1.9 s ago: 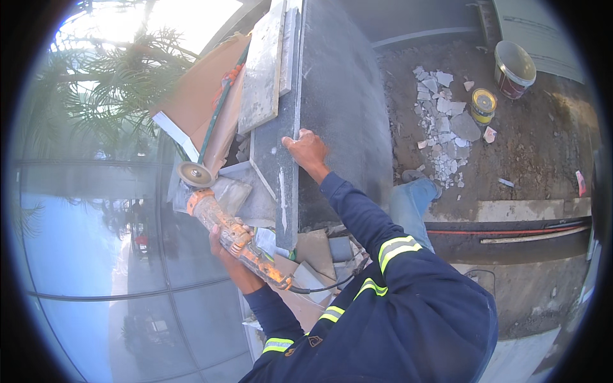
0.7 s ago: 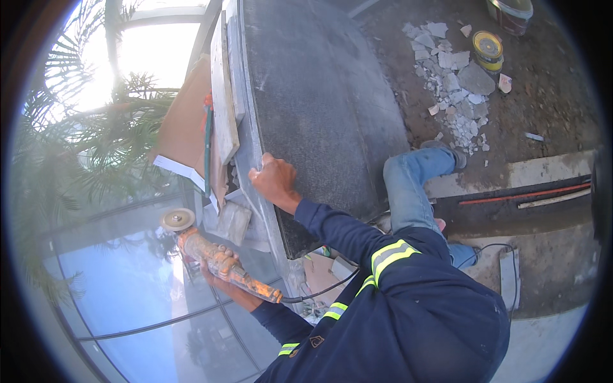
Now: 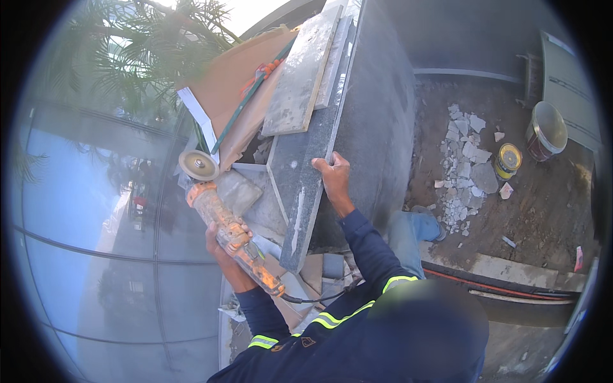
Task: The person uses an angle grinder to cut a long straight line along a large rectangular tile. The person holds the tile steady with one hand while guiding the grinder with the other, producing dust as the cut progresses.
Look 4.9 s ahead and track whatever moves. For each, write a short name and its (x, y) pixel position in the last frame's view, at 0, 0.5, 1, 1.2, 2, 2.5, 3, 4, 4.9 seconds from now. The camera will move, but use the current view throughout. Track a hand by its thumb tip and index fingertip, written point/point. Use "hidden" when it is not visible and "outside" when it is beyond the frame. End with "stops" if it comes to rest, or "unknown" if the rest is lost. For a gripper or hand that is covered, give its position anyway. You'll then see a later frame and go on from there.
orange and grey angle grinder: (226, 226) (230, 226) (236, 225) (231, 233) (237, 237) (231, 238) (277, 203) (310, 155) (309, 155)
left hand: (208, 224)/(227, 212) (214, 225)/(233, 214) (221, 224)/(240, 212) (215, 234)/(236, 220) (223, 235)/(240, 223) (221, 239)/(238, 227) (269, 192)/(281, 177) (320, 148)/(321, 142) (319, 147)/(320, 141)
right hand: (316, 159)/(318, 162) (315, 175)/(316, 178) (316, 169)/(316, 172) (316, 178)/(320, 180) (325, 174)/(327, 176) (348, 159)/(348, 172) (275, 264)/(297, 236) (281, 193)/(299, 184) (279, 192)/(297, 183)

